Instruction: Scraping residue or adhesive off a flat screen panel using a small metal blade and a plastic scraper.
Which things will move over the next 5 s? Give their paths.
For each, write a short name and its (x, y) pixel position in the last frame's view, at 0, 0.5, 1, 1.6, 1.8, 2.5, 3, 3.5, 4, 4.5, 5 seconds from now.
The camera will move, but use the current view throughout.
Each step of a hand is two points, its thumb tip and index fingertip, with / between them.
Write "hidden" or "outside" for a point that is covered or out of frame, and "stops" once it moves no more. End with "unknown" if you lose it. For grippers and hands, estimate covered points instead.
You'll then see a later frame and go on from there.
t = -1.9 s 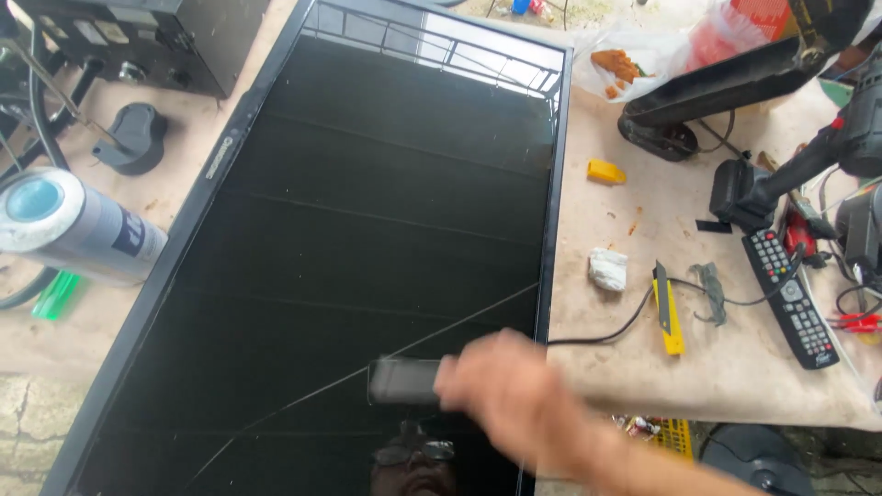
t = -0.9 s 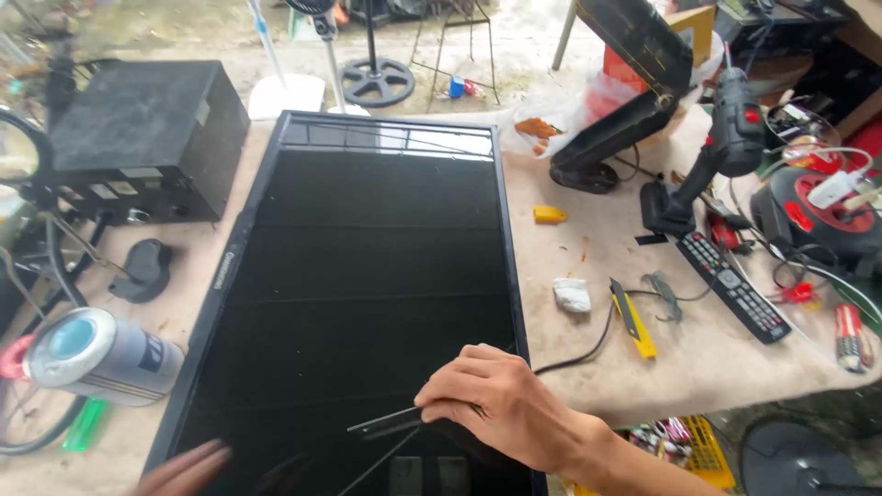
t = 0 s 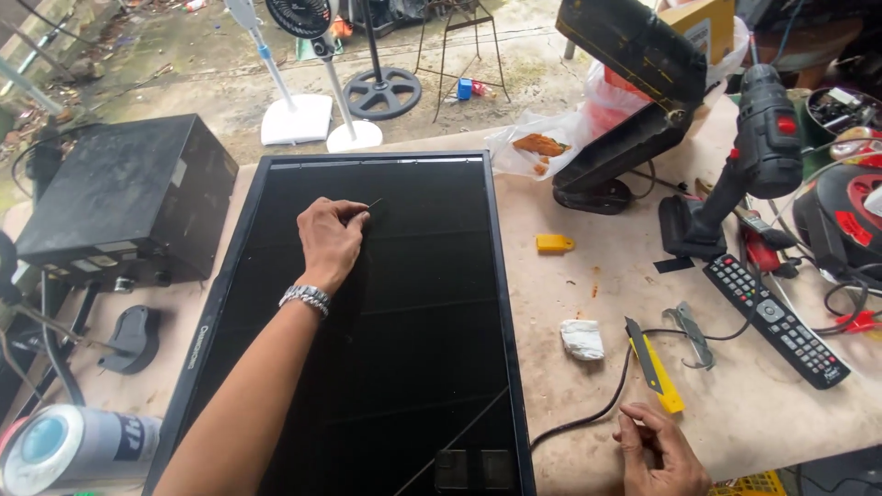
small metal cutter blade: (371, 207) (423, 216) (448, 232) (492, 370) (489, 446) (430, 269) (465, 265) (478, 386) outside outside (540, 489)
left hand: (364, 212)/(366, 208) (416, 229)/(423, 219) (429, 238)/(439, 227) (471, 380)/(478, 366) (483, 439)/(489, 435) (431, 275)/(433, 259) (459, 266)/(469, 256) (463, 389)/(481, 378) outside outside outside/(522, 447)
right hand: (625, 412)/(622, 407) (624, 415)/(629, 407) (620, 419)/(629, 407) (536, 425)/(559, 392) (505, 437)/(503, 414) (596, 415)/(600, 388) (587, 413)/(585, 397) (579, 412)/(572, 405) outside outside outside/(566, 475)

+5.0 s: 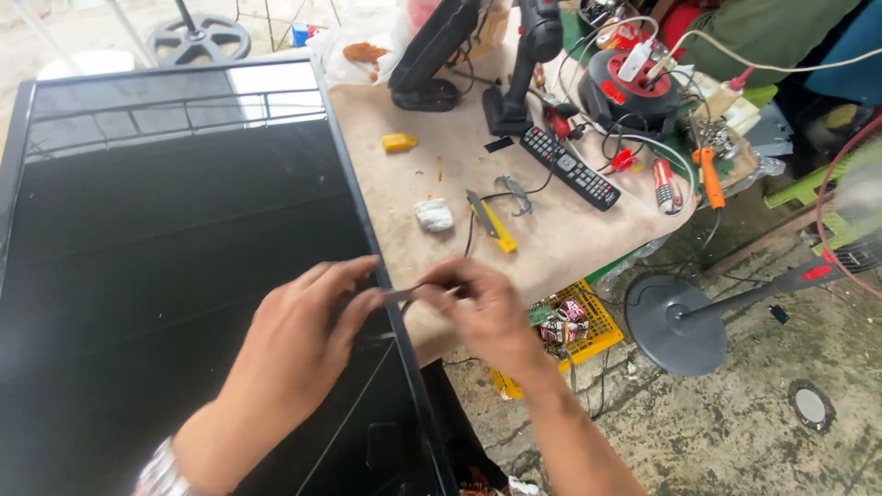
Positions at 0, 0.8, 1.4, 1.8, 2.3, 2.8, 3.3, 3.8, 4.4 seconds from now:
small metal cutter blade: (402, 295) (547, 250) (527, 214) (519, 151) (532, 155) (525, 165) (518, 173) (509, 184) hidden
small metal cutter blade: (482, 214) (511, 193) (534, 176) (543, 120) (546, 127) (535, 127) (505, 148) (499, 160) (512, 165)
left hand: (383, 299)/(381, 267) (491, 217)/(497, 217) (540, 180)/(543, 169) (513, 220)/(475, 196) (502, 214)/(476, 194) (516, 206)/(496, 177) (516, 205)/(495, 178) (514, 207)/(501, 183) (515, 208)/(501, 184)
right hand: (425, 298)/(425, 284) (564, 235)/(568, 224) (533, 187)/(544, 172) (538, 130)/(548, 112) (547, 137)/(554, 121) (538, 142)/(541, 124) (524, 152)/(519, 124) (518, 167)/(516, 139) (534, 145)/(514, 132)

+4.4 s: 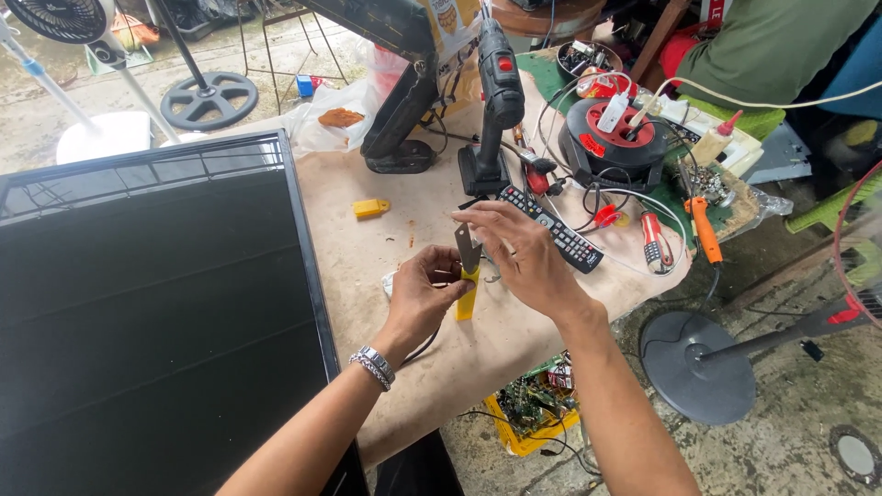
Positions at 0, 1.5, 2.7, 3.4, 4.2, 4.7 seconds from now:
small metal cutter blade: (466, 245) (466, 264) (263, 283) (291, 448) outside (298, 444)
yellow plastic blade case: (467, 293) (432, 252) stops
left hand: (477, 285)/(463, 258) (295, 297)/(299, 264) (248, 288)/(269, 274) (263, 464)/(291, 447) outside (277, 462)/(297, 424)
right hand: (481, 231)/(458, 217) (466, 285)/(471, 258) (444, 299)/(442, 294) (435, 311)/(435, 309) (432, 322)/(433, 323) (390, 491)/(374, 469)

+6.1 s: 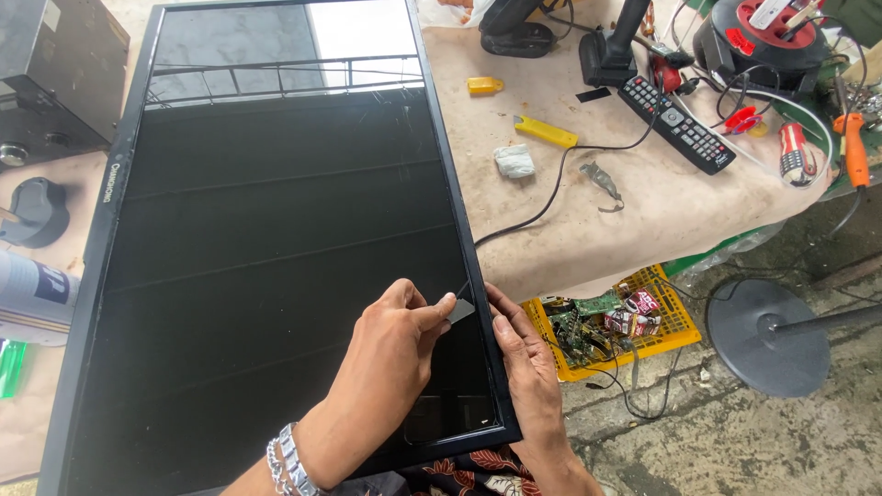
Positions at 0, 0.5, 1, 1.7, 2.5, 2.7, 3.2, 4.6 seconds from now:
small metal cutter blade: (459, 310) (458, 305) (465, 335) (466, 352) (472, 368) (474, 376) (475, 397) (479, 415)
left hand: (442, 322)/(457, 303) (439, 320)/(454, 296) (446, 346)/(462, 328) (450, 362)/(466, 348) (448, 385)/(472, 362) (446, 394)/(473, 368) (448, 412)/(473, 391) (454, 424)/(484, 410)

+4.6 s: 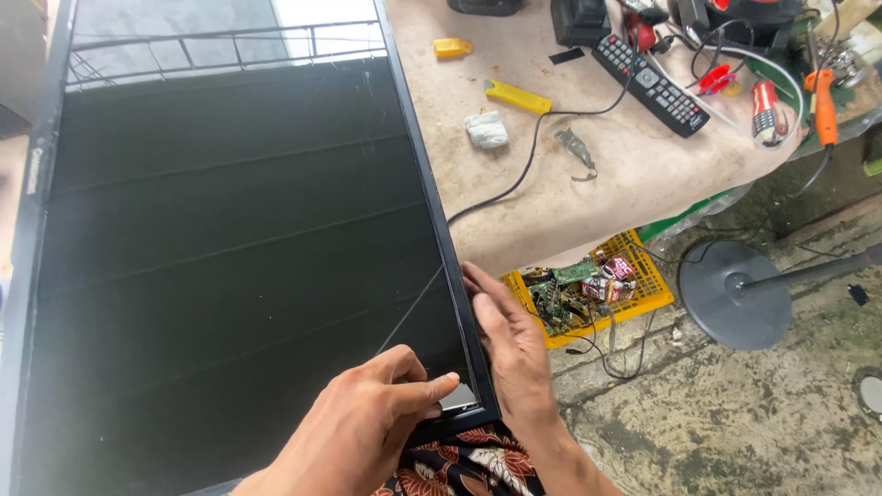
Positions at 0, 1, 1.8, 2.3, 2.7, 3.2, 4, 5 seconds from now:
small metal cutter blade: (459, 395) (527, 311) (434, 275) (442, 302) (436, 282) (439, 307) (438, 308) (462, 358)
left hand: (433, 407)/(463, 390) (391, 354)/(418, 280) (395, 426)/(396, 372) (364, 427)/(384, 376) (369, 424)/(386, 376) (361, 429)/(381, 377) (368, 429)/(385, 377) (380, 429)/(390, 374)
right hand: (483, 301)/(466, 268) (517, 327)/(506, 305) (441, 292)/(434, 255) (450, 319)/(440, 284) (447, 297)/(434, 263) (456, 323)/(439, 291) (448, 326)/(443, 283) (483, 385)/(464, 343)

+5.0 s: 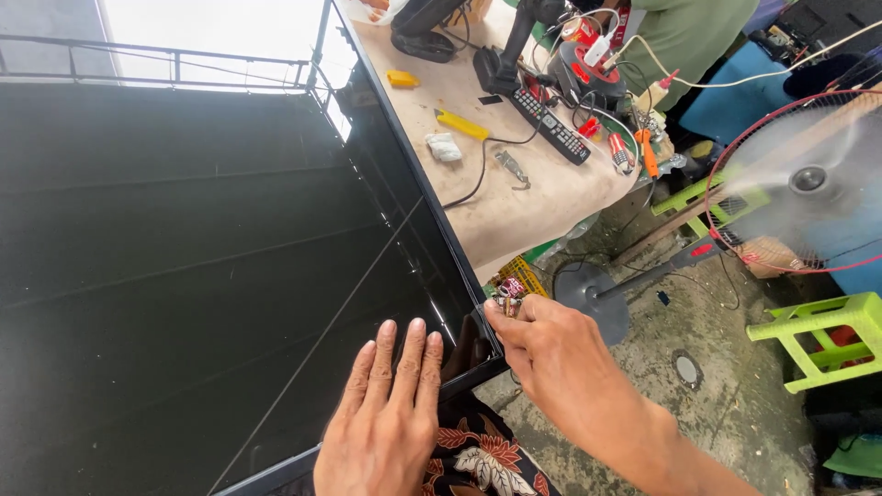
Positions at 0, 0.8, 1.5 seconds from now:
small metal cutter blade: (487, 320) (492, 337) (501, 352)
right hand: (509, 339)/(486, 307) (507, 352)/(486, 322) (517, 373)/(498, 346)

